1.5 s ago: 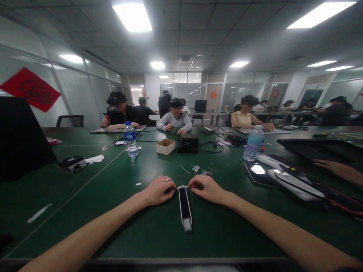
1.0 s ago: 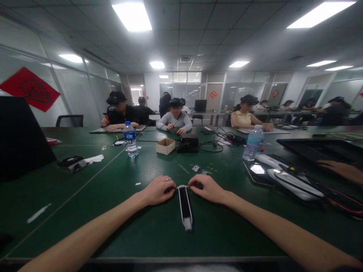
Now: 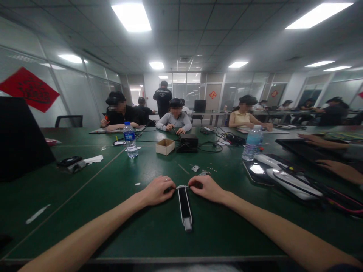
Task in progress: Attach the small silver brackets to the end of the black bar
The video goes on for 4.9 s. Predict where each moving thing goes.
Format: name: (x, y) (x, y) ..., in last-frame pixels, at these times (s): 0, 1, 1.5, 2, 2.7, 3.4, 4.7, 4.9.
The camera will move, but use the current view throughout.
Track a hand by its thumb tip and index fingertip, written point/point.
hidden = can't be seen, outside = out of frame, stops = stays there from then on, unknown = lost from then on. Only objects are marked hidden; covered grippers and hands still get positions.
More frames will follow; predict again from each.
right hand: (191, 188)/(188, 187) (191, 187)/(188, 186) (190, 187)/(188, 187) (187, 187)/(188, 188) (187, 188)/(188, 188) (188, 186)/(187, 185) (197, 178)/(195, 177) (192, 186)/(190, 186)

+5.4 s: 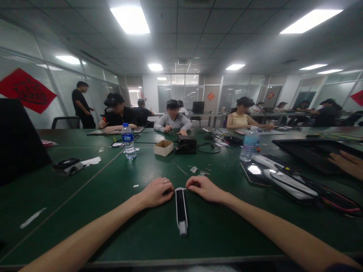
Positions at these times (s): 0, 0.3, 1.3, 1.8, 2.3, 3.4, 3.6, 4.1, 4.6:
right hand: (189, 188)/(186, 189) (189, 188)/(186, 188) (205, 174)/(203, 173) (210, 175)/(210, 177) (192, 186)/(187, 184) (188, 193)/(184, 189) (186, 192)/(184, 189) (202, 172)/(199, 172) (209, 175)/(209, 176)

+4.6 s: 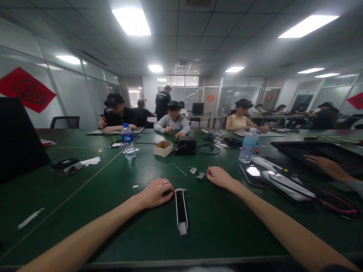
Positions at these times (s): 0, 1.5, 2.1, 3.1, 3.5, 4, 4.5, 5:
small silver bracket: (201, 176) (201, 176) (201, 176) (197, 174) (205, 172) (213, 170) (215, 171) (217, 172)
right hand: (208, 176)/(209, 177) (186, 193)/(185, 191) (187, 193)/(185, 191) (199, 177)/(198, 176) (204, 166)/(202, 167) (215, 171)/(212, 171) (210, 172)/(210, 173) (197, 182)/(197, 182)

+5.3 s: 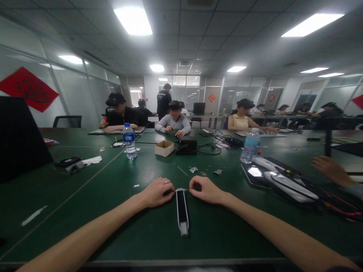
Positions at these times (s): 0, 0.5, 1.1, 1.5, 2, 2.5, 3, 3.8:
right hand: (191, 191)/(190, 191) (190, 192)/(187, 188) (188, 194)/(186, 189) (187, 193)/(187, 190) (187, 193)/(186, 190) (186, 193)/(185, 191) (201, 172)/(198, 169) (210, 172)/(207, 172)

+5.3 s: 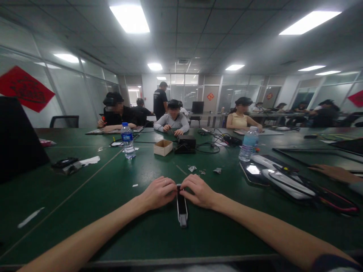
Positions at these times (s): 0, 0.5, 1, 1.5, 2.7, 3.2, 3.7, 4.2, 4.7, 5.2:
left hand: (175, 190)/(175, 191) (169, 188)/(170, 189) (169, 189)/(170, 189) (170, 189)/(170, 189) (173, 189)/(174, 186) (172, 188)/(173, 186) (171, 189)/(173, 188) (171, 189)/(173, 188) (173, 188)/(174, 184) (178, 192)/(180, 189)
right hand: (181, 192)/(182, 191) (188, 186)/(188, 188) (187, 186)/(187, 188) (187, 186)/(187, 188) (187, 186)/(187, 188) (203, 171)/(200, 171) (205, 172)/(201, 172) (205, 172)/(204, 173) (197, 173)/(194, 173) (181, 190)/(180, 189)

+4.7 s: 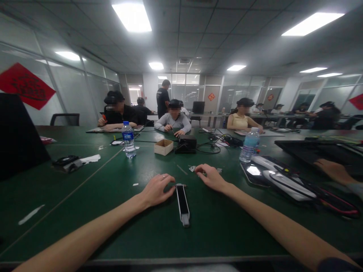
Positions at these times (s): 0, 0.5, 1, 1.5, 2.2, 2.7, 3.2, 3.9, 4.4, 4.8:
left hand: (174, 187)/(175, 184) (179, 191)/(181, 188) (179, 192)/(182, 188) (170, 188)/(170, 186) (171, 189)/(171, 186) (172, 189)/(173, 187) (174, 188)/(176, 187) (175, 188)/(176, 187) (175, 189)/(177, 183) (180, 193)/(181, 190)
right hand: (198, 173)/(195, 173) (182, 189)/(181, 188) (182, 190)/(181, 188) (193, 182)/(189, 184) (192, 185)/(188, 188) (191, 185)/(189, 188) (190, 185)/(187, 188) (190, 185)/(186, 188) (189, 182)/(186, 184) (182, 190)/(183, 190)

